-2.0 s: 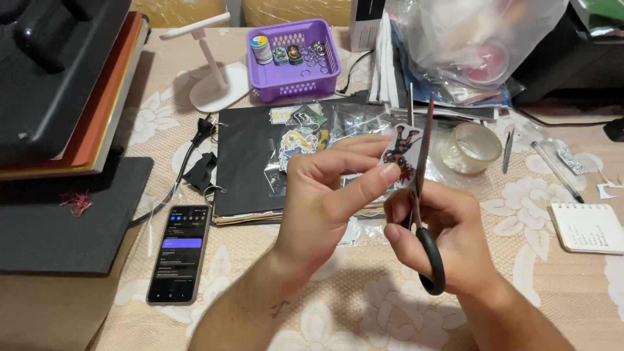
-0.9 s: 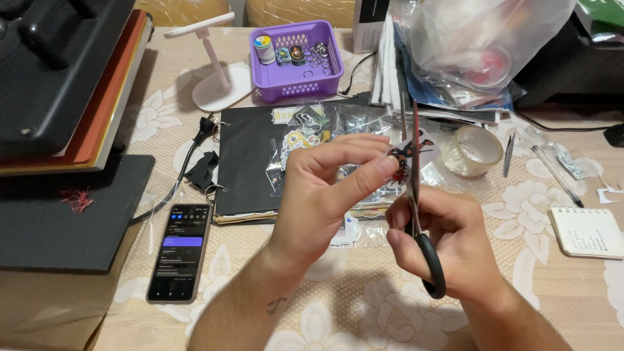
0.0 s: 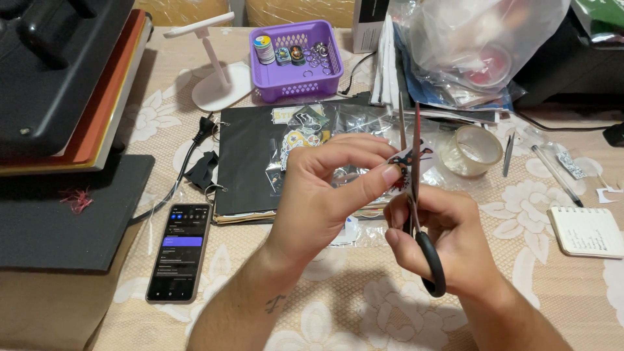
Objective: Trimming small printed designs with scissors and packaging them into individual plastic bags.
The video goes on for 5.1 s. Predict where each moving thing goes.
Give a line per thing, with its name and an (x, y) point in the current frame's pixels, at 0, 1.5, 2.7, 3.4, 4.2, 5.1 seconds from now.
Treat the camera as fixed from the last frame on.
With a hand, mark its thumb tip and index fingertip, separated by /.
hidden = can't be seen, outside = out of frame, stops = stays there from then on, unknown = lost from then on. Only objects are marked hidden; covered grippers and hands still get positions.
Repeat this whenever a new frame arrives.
red and black character sticker: (408, 164) (397, 181) (405, 186) (410, 185) (415, 197) (389, 182)
left hand: (395, 172)/(392, 173) (388, 169)/(387, 173) (396, 175)/(391, 180) (398, 178)/(394, 181) (406, 194)/(396, 196) (383, 168)/(381, 176)

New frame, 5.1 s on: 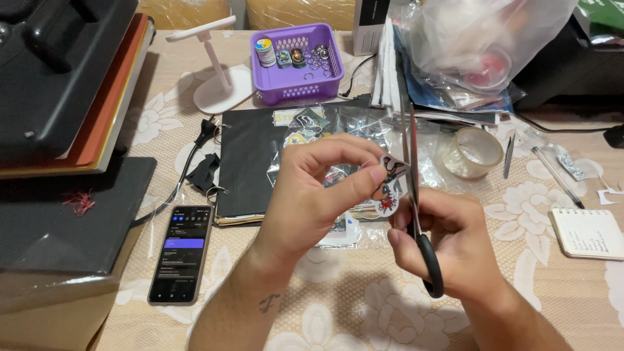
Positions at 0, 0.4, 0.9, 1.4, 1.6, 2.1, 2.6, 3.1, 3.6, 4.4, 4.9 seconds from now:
black-handled scissors: (414, 207) (410, 206) (405, 206) (402, 206) (446, 186) (436, 167) (485, 209) (559, 229) (528, 236) stops
red and black character sticker: (389, 185) (379, 178) (372, 168) (369, 165) (374, 166) (392, 173) (390, 172) (401, 169) (386, 167) (409, 165) (467, 162)
white paper offcut: hidden hidden hidden hidden hidden (399, 180) (510, 189) (613, 197) stops
clear bag of trimmed stickers: (343, 127) (343, 127) (343, 127) (343, 127) (343, 127) (343, 127) (343, 127) (343, 127) (343, 127) (343, 127) (379, 162)
left hand: (382, 171)/(381, 179) (378, 163)/(376, 168) (372, 154)/(375, 161) (367, 149)/(370, 161) (370, 152)/(374, 159) (390, 156)/(395, 162) (384, 160)/(389, 161) (403, 164)/(406, 160) (384, 169)/(382, 164) (410, 170)/(403, 163) (440, 185)/(418, 164)
right hand: (389, 232)/(401, 234) (386, 232)/(400, 236) (383, 234)/(396, 237) (380, 236)/(393, 239) (392, 215)/(410, 210) (392, 193)/(413, 190) (464, 220)/(474, 221) (562, 249)/(573, 220) unknown

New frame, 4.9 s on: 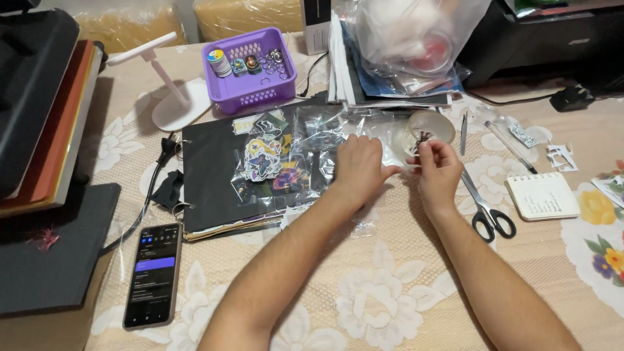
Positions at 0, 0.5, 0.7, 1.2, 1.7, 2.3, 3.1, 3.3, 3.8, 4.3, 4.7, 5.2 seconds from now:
red and black character sticker: (420, 143) (406, 145) (408, 146) (409, 151) (386, 175) (379, 168) (272, 126) (264, 124) hidden hidden hidden hidden
clear bag of trimmed stickers: (312, 156) (313, 156) (313, 156) (302, 152) (299, 155) (298, 155) (284, 160) (277, 161) (298, 141) stops
clear bag of untrimmed prints: (356, 226) (356, 226) (356, 226) (356, 226) (356, 226) (356, 226) (356, 226) (356, 226) (356, 226) (314, 233) (319, 210) (330, 160)
left hand: (398, 170)/(376, 152) (392, 168)/(373, 156) (376, 159)/(371, 160) (366, 148)/(363, 145) (363, 156)/(365, 139) (354, 151)/(358, 135) (365, 152)/(363, 153) (363, 150)/(359, 150) (286, 210)/(275, 213) (287, 235)/(258, 232) (273, 213)/(273, 214) (293, 165)/(287, 144)
right hand: (424, 143)/(424, 145) (407, 144)/(401, 147) (412, 145)/(408, 147) (420, 149)/(416, 147) (395, 176)/(390, 177) (383, 169)/(385, 166) (274, 137)/(274, 126) (277, 135)/(268, 115) (390, 152)/(391, 149) (350, 228)/(365, 191) (363, 196)/(387, 189) (411, 147)/(395, 142)

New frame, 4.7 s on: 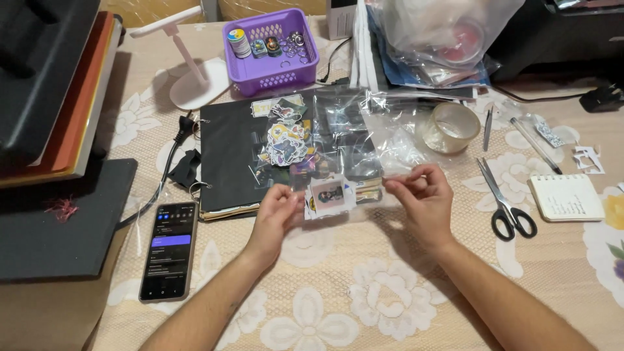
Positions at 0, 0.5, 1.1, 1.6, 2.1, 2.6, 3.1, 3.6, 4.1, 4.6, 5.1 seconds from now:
clear bag of untrimmed prints: (338, 196) (360, 143) (357, 170) (353, 171) (351, 175) (349, 174) (341, 162) (331, 230) (346, 239) stops
yellow and grey sticker: hidden hidden hidden hidden hidden hidden (373, 158) (424, 136) (360, 184) stops
left hand: (292, 196)/(292, 197) (321, 146)/(316, 125) (323, 167)/(322, 152) (328, 172)/(324, 155) (333, 175)/(329, 155) (336, 174)/(332, 155) (323, 165)/(318, 146) (308, 231)/(306, 201) (349, 239)/(335, 200) (350, 179)/(353, 180) (357, 197)/(350, 171)
right hand: (387, 184)/(412, 178) (454, 132)/(437, 125) (388, 165)/(390, 149) (376, 170)/(377, 151) (369, 176)/(369, 162) (362, 179)/(367, 170) (390, 150)/(397, 150) (444, 131)/(452, 133) (385, 182)/(384, 182) (369, 229)/(375, 198) (494, 214)/(499, 197)

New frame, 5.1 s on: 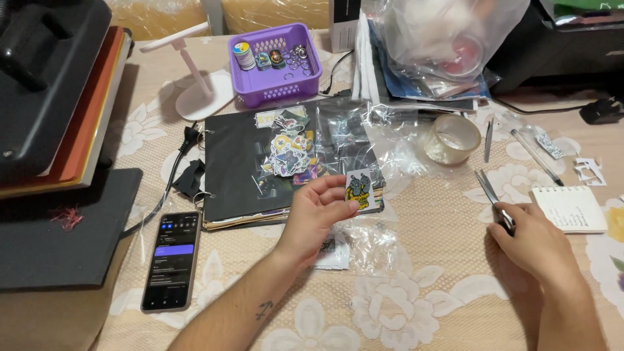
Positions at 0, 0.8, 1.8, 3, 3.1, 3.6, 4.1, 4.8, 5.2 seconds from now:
black-handled scissors: (497, 209) (495, 202) (439, 155) (379, 194) (379, 194) (376, 195) (373, 198) (367, 207) (365, 208)
yellow and grey sticker: (359, 190) (357, 195) (385, 172) (369, 183) (369, 183) (364, 179) (362, 179) (349, 184) (348, 186)
left hand: (358, 206)/(351, 181) (359, 205)/(356, 187) (386, 175)/(387, 170) (371, 178)/(365, 188) (371, 177)/(365, 189) (366, 175)/(362, 178) (367, 175)/(366, 180) (361, 184)/(344, 197) (360, 188)/(347, 196)
right hand: (494, 224)/(499, 207) (496, 234)/(495, 210) (390, 191)/(417, 185) (363, 225)/(370, 224) (363, 226)/(372, 227) (361, 225)/(373, 228) (360, 228)/(370, 228) (369, 236)/(378, 238) (372, 239)/(374, 236)

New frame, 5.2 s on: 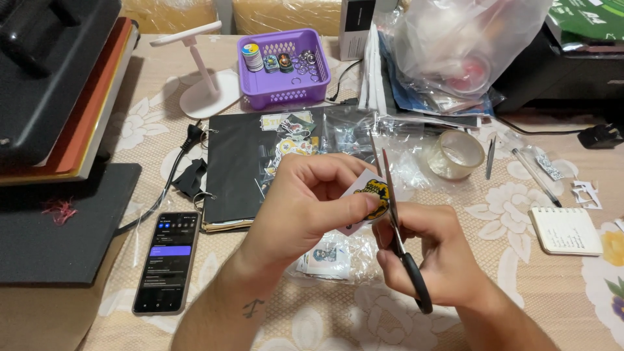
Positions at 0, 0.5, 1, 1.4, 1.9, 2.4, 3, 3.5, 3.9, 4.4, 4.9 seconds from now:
black-handled scissors: (394, 226) (396, 223) (402, 223) (404, 221) (406, 221) (404, 221) (401, 221) (397, 222) (399, 223) (404, 222) (404, 221)
yellow and grey sticker: (367, 200) (371, 202) (380, 202) (383, 205) (383, 205) (375, 193) (361, 186) (352, 178) (356, 183) (367, 192) (365, 188)
left hand: (379, 202)/(365, 210) (381, 204)/(367, 213) (386, 203)/(362, 217) (390, 204)/(353, 220) (392, 206)/(375, 215) (380, 196)/(376, 194) (376, 188)/(373, 187) (367, 175)/(369, 167) (373, 178)/(377, 165) (386, 187)/(385, 175) (383, 185)/(382, 180)
right hand: (383, 253)/(386, 251) (380, 249)/(390, 250) stops

